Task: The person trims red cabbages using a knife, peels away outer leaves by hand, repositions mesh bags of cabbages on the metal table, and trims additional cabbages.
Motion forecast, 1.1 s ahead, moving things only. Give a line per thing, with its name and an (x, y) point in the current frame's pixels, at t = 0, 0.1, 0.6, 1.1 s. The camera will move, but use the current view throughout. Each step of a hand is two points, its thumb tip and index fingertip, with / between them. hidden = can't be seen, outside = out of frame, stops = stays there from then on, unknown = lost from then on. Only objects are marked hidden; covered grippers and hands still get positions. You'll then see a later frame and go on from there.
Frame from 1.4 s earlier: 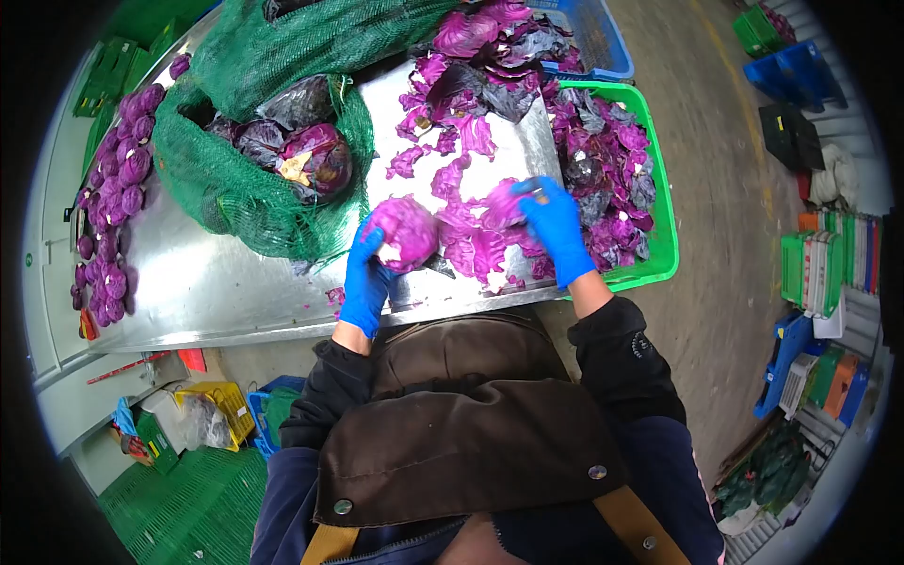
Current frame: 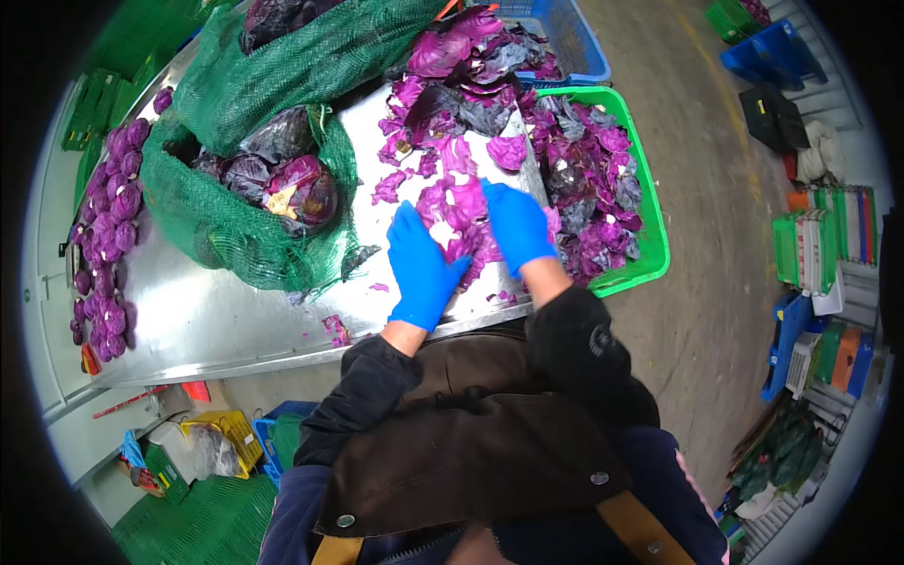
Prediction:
trimmed red cabbage: (444, 215) (438, 214) (428, 234) (411, 261)
small knife: (489, 189) (475, 190) (412, 221) (470, 205)
left hand: (464, 254)/(405, 204) (456, 259)/(396, 207) (453, 252)/(398, 207) (431, 287)/(386, 239)
right hand: (484, 188)/(487, 197) (470, 195)/(485, 203) (427, 239)/(429, 198) (451, 218)/(469, 187)

